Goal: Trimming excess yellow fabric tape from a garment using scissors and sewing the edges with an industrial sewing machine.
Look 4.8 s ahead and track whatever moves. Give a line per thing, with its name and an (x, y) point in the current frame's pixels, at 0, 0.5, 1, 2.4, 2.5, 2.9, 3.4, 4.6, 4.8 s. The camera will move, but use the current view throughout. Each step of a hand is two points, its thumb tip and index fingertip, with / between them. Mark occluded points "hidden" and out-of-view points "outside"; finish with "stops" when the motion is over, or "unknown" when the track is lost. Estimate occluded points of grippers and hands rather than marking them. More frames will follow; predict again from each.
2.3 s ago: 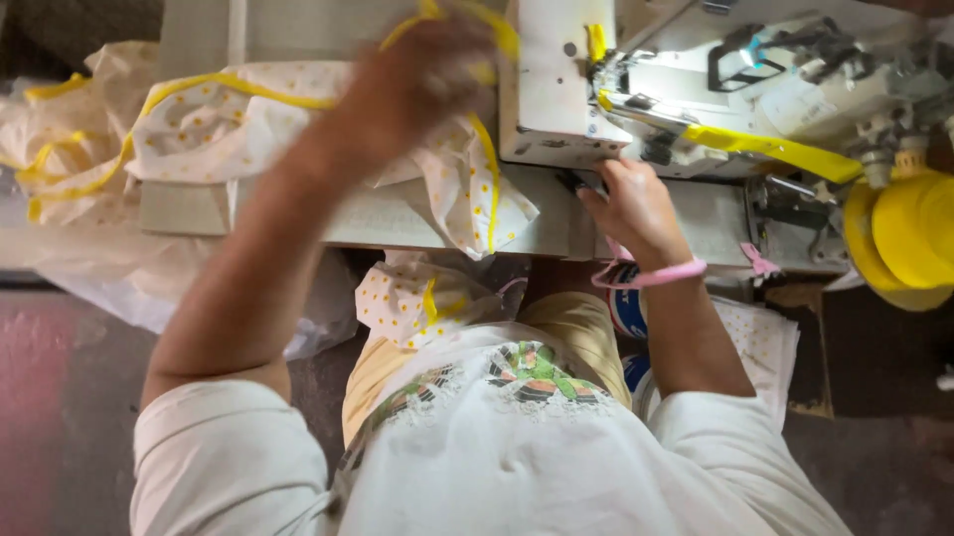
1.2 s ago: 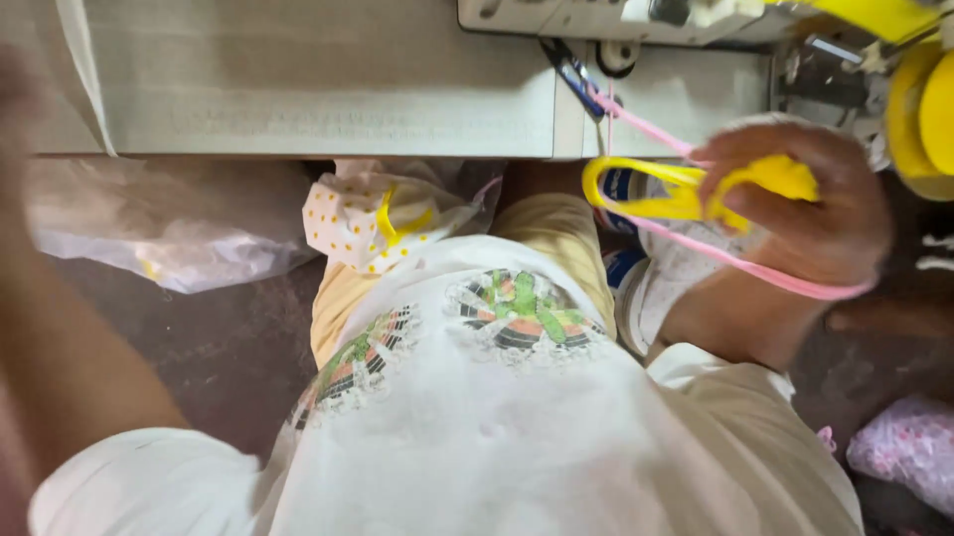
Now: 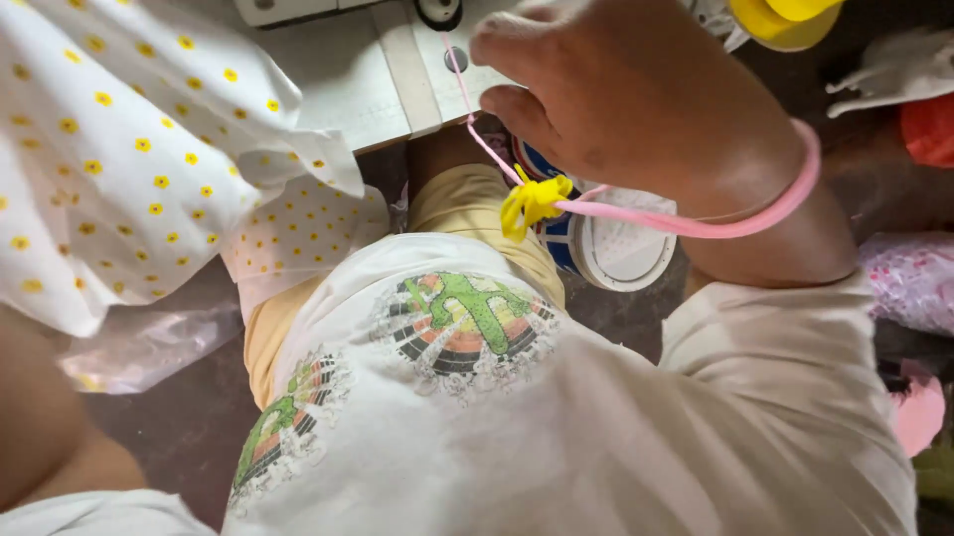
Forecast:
white dotted fabric piece with yellow trim: (127, 156) (123, 130) (123, 130) (123, 130) (123, 130) (123, 130) (123, 130) (225, 149) (229, 151)
black thread snips: hidden hidden hidden (522, 198) (494, 197) (404, 195) (419, 209) (388, 172) (361, 157)
yellow tape scrap: (532, 204) (498, 168) hidden hidden hidden hidden hidden hidden hidden
pink tether cord: (686, 226) (880, 267) (889, 283) (714, 112) (657, 119) (505, 235) (462, 126) stops
left hand: (213, 195)/(219, 52) (539, 161)/(559, 98) (613, 118)/(621, 95) (507, 223)/(522, 226) (465, 224)/(482, 235) (389, 220)/(390, 228) (394, 236)/(396, 244) (175, 77)/(175, 53) (222, 84)/(222, 78)
right hand: (492, 94)/(531, 82) (530, 59)/(590, 85) (610, 111)/(624, 129) (575, 168)/(568, 174) (556, 154)/(548, 163) (494, 174)/(451, 209) (442, 208)/(423, 183) (391, 160)/(350, 143) (362, 140)/(338, 137)

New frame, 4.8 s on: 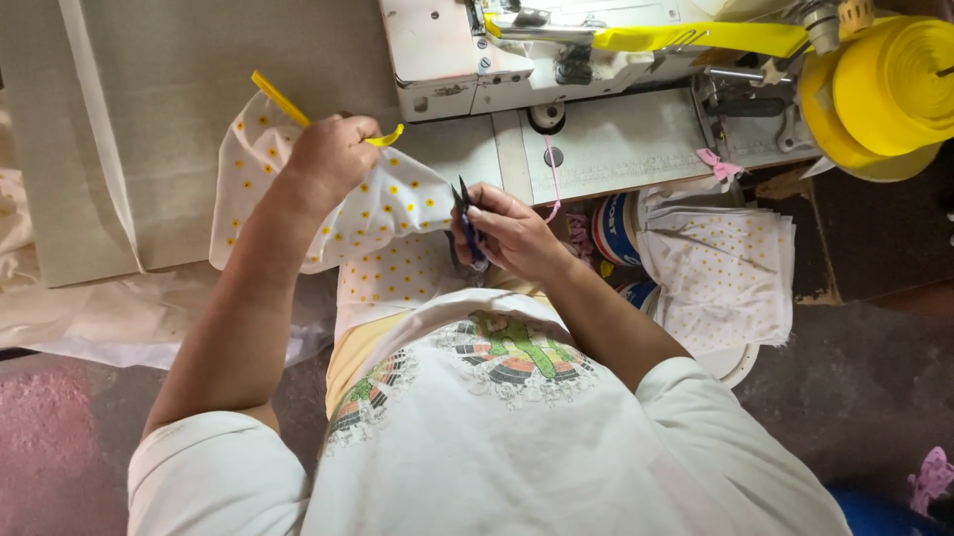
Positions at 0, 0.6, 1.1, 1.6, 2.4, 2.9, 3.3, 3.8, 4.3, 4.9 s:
white dotted fabric piece with yellow trim: (365, 201) (433, 192) (431, 208) (436, 210) (426, 217) (425, 212) (421, 219) (416, 219) stops
black thread snips: (468, 220) (466, 189) (464, 160) (466, 159) (460, 161) (456, 161) (455, 159) (452, 173) stops
pink tether cord: (555, 205) (565, 230) stops
left hand: (375, 153)/(375, 148) (429, 150)/(428, 151) (436, 153)/(438, 157) (442, 161)/(442, 163) (434, 167)/(437, 169) (428, 167)/(432, 167) (427, 172)/(429, 173) (424, 169)/(423, 172) (424, 177)/(428, 179) (423, 185)/(429, 183)
right hand: (470, 207)/(452, 202) (462, 132)/(459, 117) (458, 170)/(450, 152) (458, 164)/(450, 148) (453, 166)/(447, 153) (451, 170)/(447, 155) (452, 164)/(447, 153) (446, 177)/(439, 162) stops

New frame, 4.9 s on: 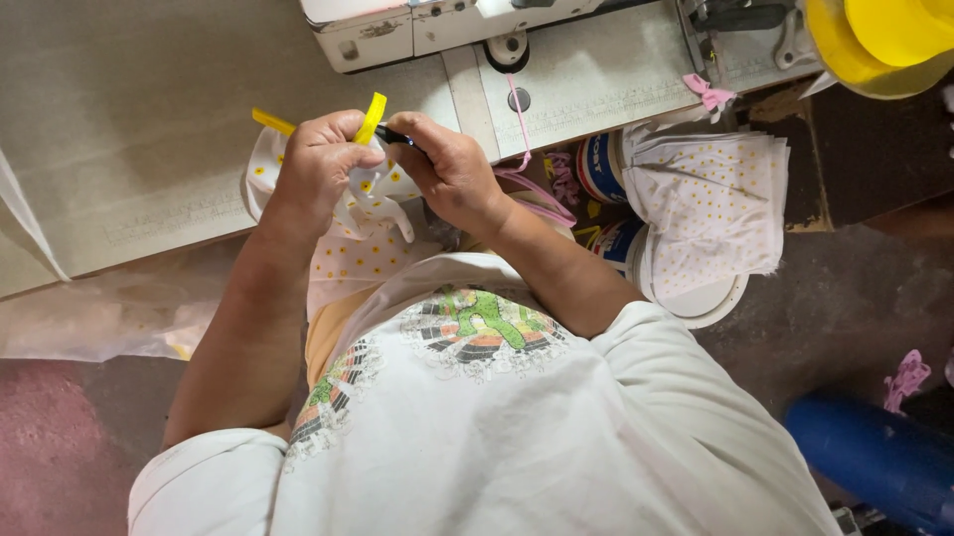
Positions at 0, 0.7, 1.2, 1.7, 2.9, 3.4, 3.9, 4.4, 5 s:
white dotted fabric piece with yellow trim: (370, 194) (370, 194) (371, 196) (382, 189) (275, 196) (373, 194) (276, 193) stops
black thread snips: (395, 137) (395, 149) (404, 149) (438, 145) (417, 128) stops
pink tether cord: (537, 194) (537, 194) (537, 194) (505, 146) (463, 179) (469, 174) (461, 172) stops
left hand: (373, 152)/(380, 149) (373, 155)/(377, 153) (381, 160)/(388, 154) (373, 178)/(361, 177) (387, 133)/(374, 130) (352, 116)/(352, 126) (382, 111)/(375, 114) (378, 109)/(373, 111) (371, 102)/(370, 106)
right hand: (394, 144)/(380, 133) (388, 154)/(375, 139) (391, 153)/(383, 140) (401, 165)/(387, 116) (397, 117)/(386, 107) (400, 110)/(391, 105) (397, 114)/(389, 109) (393, 115)/(387, 108) (388, 114)/(387, 116)

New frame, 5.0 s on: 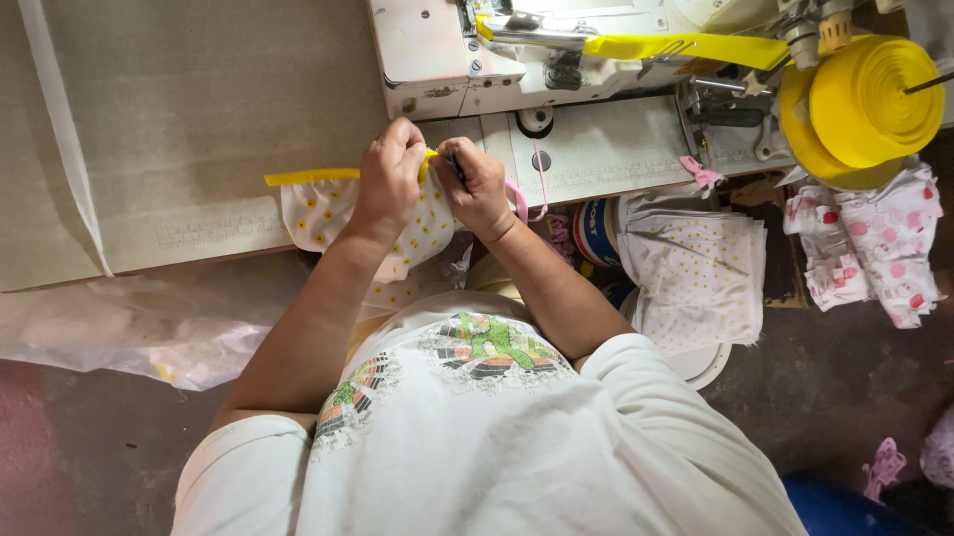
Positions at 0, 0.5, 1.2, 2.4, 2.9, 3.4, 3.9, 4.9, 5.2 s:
white dotted fabric piece with yellow trim: (331, 208) (328, 211) (326, 210) (415, 221) stops
pink tether cord: (519, 198) (521, 196) (525, 198) (567, 225) stops
left hand: (421, 146)/(418, 149) (429, 152)/(424, 153) (426, 154)/(423, 154) (422, 165)/(425, 162) (431, 174)/(428, 169) (425, 168)/(421, 165) (427, 167)/(424, 165) (424, 170)/(425, 168) (431, 176)/(427, 173)
right hand: (435, 157)/(434, 159) (437, 157)/(437, 159) (436, 159)/(437, 160) (443, 184)/(444, 164) (444, 177)/(445, 161) (447, 176)/(446, 162) (448, 174)/(446, 160) (443, 177)/(441, 160) (441, 178)/(440, 162)

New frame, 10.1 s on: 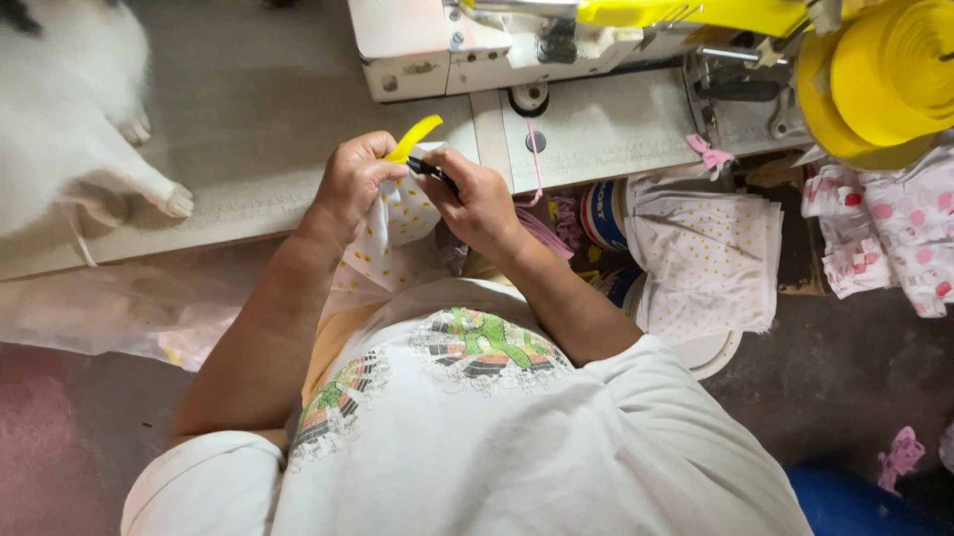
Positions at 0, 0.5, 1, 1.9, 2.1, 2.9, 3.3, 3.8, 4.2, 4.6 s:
white dotted fabric piece with yellow trim: (396, 217) (396, 219) (400, 220) (401, 220) (402, 221) (420, 213) (418, 208) (444, 176) (416, 207) (410, 215)
black thread snips: (429, 170) (426, 172) (426, 166) (435, 174) (432, 177) (457, 172) (468, 166) (463, 163) (465, 157) (472, 152)
pink tether cord: (543, 231) (543, 231) (543, 231) (543, 231) (543, 231) (539, 191) (539, 235) stops
left hand: (404, 170)/(399, 169) (405, 175)/(400, 170) (409, 175)/(404, 174) (407, 181)/(404, 183) (408, 180)/(402, 183) (406, 186)/(402, 186) (393, 201)/(393, 190) (439, 158)/(427, 164) (405, 143)/(403, 151) (270, 237)/(268, 245)
right hand: (417, 180)/(417, 164) (418, 181)/(416, 167) (417, 171)/(415, 159) (422, 177)/(423, 168) (420, 179)/(421, 170) (432, 181)/(428, 159) (448, 163)/(444, 154) (447, 159)/(441, 156) (449, 158)/(442, 158) (454, 158)/(449, 158)

